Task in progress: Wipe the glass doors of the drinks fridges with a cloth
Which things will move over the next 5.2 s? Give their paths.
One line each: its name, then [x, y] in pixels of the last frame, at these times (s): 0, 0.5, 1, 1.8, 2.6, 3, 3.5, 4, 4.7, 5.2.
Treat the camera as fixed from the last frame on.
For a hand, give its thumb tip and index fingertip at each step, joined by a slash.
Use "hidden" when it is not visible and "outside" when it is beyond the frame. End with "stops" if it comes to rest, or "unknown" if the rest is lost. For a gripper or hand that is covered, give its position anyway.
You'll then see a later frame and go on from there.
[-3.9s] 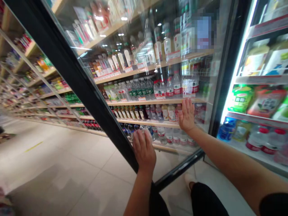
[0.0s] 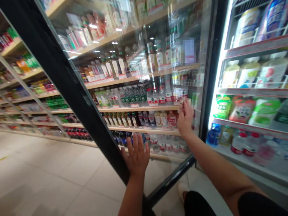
small beige cloth: [184, 104] [153, 134] [133, 116] [133, 141] [139, 142] [135, 135] [143, 132] [152, 132] [145, 110] [144, 105]
left hand: [147, 143]/[141, 135] [162, 151]/[159, 139] [146, 125]/[149, 115] [142, 147]/[143, 135] [146, 146]/[146, 134] [146, 143]/[146, 131] [151, 138]/[151, 126] [156, 138]/[158, 127] [156, 124]/[157, 110] [156, 120]/[159, 107]
right hand: [179, 112]/[180, 102] [169, 132]/[163, 123] [173, 122]/[177, 112] [173, 123]/[177, 112] [173, 123]/[177, 112] [173, 123]/[177, 112] [173, 123]/[176, 112] [173, 124]/[176, 113] [183, 101]/[188, 90] [183, 102]/[188, 91]

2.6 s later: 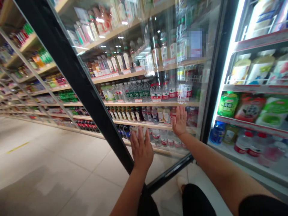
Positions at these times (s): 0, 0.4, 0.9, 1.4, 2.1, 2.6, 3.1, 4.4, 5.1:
small beige cloth: [140, 133] [136, 127] [144, 124] [152, 125] [146, 104] [145, 99] [158, 112] [170, 100] [190, 100]
left hand: [146, 138]/[146, 126] [146, 135]/[146, 123] [151, 130]/[151, 119] [156, 131]/[158, 120] [156, 117]/[157, 104] [156, 113]/[159, 101] [158, 126]/[163, 117] [144, 128]/[138, 118] [145, 128]/[138, 117]
right hand: [174, 118]/[178, 107] [174, 118]/[178, 107] [174, 118]/[178, 107] [174, 119]/[177, 108] [185, 97]/[191, 85] [184, 98]/[191, 86] [159, 126]/[155, 113] [168, 104]/[173, 91] [192, 99]/[197, 92]

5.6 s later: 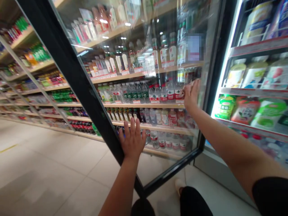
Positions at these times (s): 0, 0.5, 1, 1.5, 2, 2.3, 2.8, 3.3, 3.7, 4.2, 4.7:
small beige cloth: [190, 89] [171, 97] [151, 106] [133, 102] [136, 119] [137, 119] [133, 117] [135, 125] [139, 119] [138, 115] [146, 111]
left hand: [144, 130]/[138, 120] [145, 131]/[139, 121] [144, 131]/[138, 120] [144, 131]/[137, 123] [145, 131]/[142, 120] [147, 126]/[141, 118] [146, 122]/[132, 111] [145, 128]/[134, 117] [150, 123]/[146, 110] [145, 121]/[145, 108] [152, 116]/[155, 104]
right hand: [188, 89]/[194, 80] [166, 100]/[172, 85] [145, 115]/[144, 99] [132, 113]/[120, 104] [158, 111]/[153, 97] [166, 110]/[166, 97] [167, 110]/[167, 97] [166, 109]/[167, 97] [167, 110]/[168, 97] [165, 110]/[165, 99] [165, 110]/[165, 99]

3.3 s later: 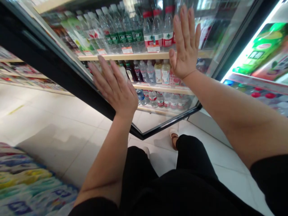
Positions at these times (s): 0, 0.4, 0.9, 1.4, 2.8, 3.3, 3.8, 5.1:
small beige cloth: [115, 75] [121, 63] [117, 56] [130, 46] [162, 49] [199, 32] [229, 42] [134, 78]
left hand: [132, 79]/[111, 59] [141, 72]/[131, 45] [133, 69]/[128, 39] [144, 61]/[148, 27] [129, 82]/[109, 59] [128, 80]/[108, 58] [130, 81]/[111, 60] [129, 85]/[103, 64]
right hand: [169, 49]/[173, 20] [170, 50]/[174, 21] [167, 53]/[168, 24] [167, 52]/[168, 25] [161, 66]/[158, 34] [190, 52]/[207, 16] [219, 40]/[233, 21] [138, 91]/[121, 86]

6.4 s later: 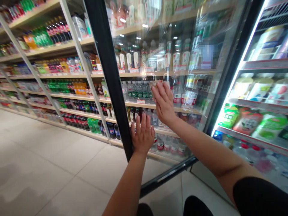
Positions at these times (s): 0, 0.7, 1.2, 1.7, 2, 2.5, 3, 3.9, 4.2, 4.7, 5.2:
small beige cloth: [158, 87] [172, 87] [196, 97] [208, 106] [210, 106] [197, 105] [179, 114] [169, 111] [160, 96] [168, 71] [179, 95]
right hand: [159, 97]/[155, 81] [172, 100]/[165, 90] [191, 104]/[194, 92] [205, 106]/[209, 97] [206, 106]/[209, 99] [192, 113]/[197, 103] [176, 122]/[176, 112] [168, 121]/[161, 113] [158, 110]/[149, 101] [167, 88]/[158, 75] [177, 105]/[170, 95]

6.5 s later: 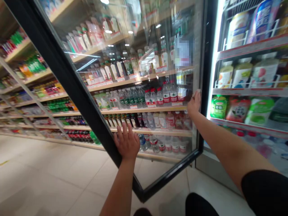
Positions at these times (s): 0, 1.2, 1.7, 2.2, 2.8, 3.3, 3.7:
small beige cloth: [197, 96] [151, 144] [143, 161] [164, 133] [191, 119] [183, 97] [132, 123]
left hand: [135, 133]/[130, 124] [135, 134]/[130, 125] [135, 134]/[130, 125] [135, 134]/[130, 124] [136, 134]/[130, 124] [136, 134]/[131, 124] [137, 138]/[136, 130]
right hand: [192, 99]/[195, 90] [154, 150]/[145, 149] [146, 168]/[138, 170] [166, 139]/[159, 133] [188, 121]/[193, 114] [179, 103]/[183, 93] [135, 130]/[128, 116]

